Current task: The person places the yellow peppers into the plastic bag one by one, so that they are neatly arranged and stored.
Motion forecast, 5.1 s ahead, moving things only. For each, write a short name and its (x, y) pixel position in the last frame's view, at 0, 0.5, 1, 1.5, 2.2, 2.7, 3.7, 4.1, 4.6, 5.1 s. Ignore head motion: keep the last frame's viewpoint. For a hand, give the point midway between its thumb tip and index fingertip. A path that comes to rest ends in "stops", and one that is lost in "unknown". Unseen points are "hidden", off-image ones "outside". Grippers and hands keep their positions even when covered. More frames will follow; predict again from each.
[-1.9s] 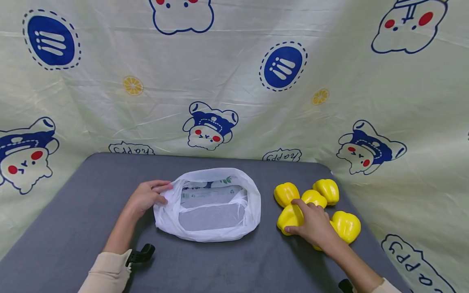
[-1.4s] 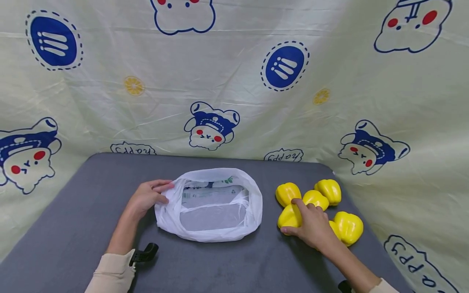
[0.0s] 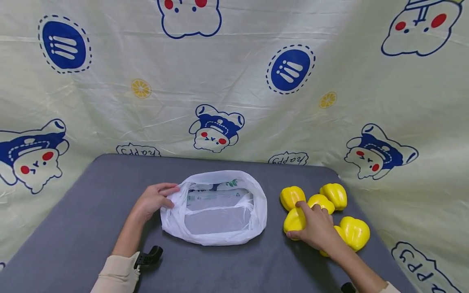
yellow bell pepper: (295, 221) (293, 218) (284, 206) (264, 194) (241, 189) (225, 191) (213, 194) (208, 194) (204, 194) (199, 196)
right hand: (299, 218) (296, 213) (287, 202) (268, 192) (245, 186) (230, 189) (221, 192) (216, 193) (212, 193) (208, 194)

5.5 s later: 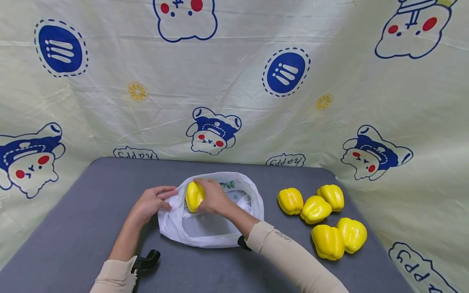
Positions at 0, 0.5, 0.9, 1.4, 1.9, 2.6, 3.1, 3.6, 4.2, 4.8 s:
right hand: (204, 195) (204, 196) (204, 196) (204, 197) (203, 196) (209, 191) (222, 181) (242, 176) (268, 176) (284, 181)

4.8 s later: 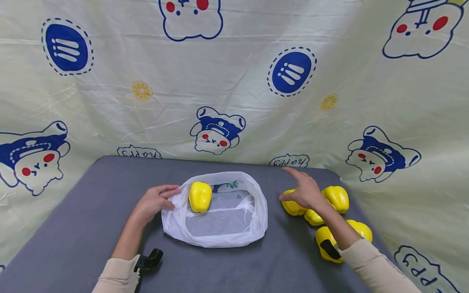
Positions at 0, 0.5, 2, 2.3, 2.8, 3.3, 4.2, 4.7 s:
yellow bell pepper: (293, 203) (293, 203) (293, 202) (293, 201) (292, 201) (292, 201) (288, 193) (282, 186)
right hand: (288, 181) (296, 189) (297, 199) (297, 199) (299, 199) (299, 199) (295, 189) (289, 183)

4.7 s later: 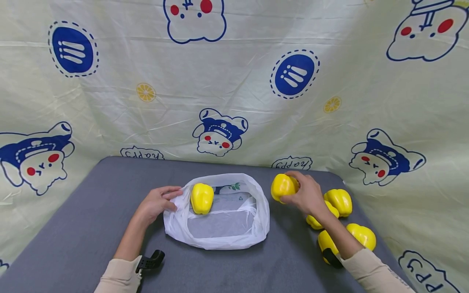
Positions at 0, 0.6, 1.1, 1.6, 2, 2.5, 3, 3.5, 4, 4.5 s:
yellow bell pepper: (284, 188) (265, 184) (243, 188) (230, 190) (228, 193) (226, 195) (224, 198) stops
right hand: (291, 185) (272, 183) (250, 186) (238, 188) (235, 191) (234, 194) (232, 196) stops

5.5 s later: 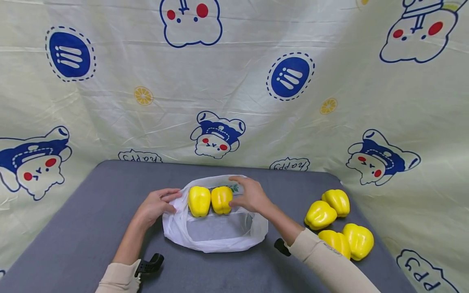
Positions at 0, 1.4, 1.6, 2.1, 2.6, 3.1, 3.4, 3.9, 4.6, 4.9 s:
right hand: (238, 190) (286, 187) (293, 189) (307, 193) (317, 199) (324, 206) stops

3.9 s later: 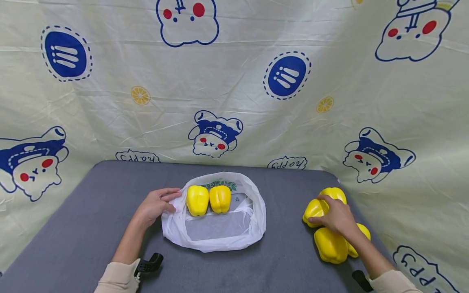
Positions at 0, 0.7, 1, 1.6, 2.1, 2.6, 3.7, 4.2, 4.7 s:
yellow bell pepper: (316, 212) (316, 212) (316, 212) (316, 212) (312, 206) (300, 200) (273, 189) (263, 187) (250, 188)
right hand: (319, 207) (320, 207) (320, 207) (319, 207) (315, 202) (304, 196) (279, 185) (268, 185) (256, 186)

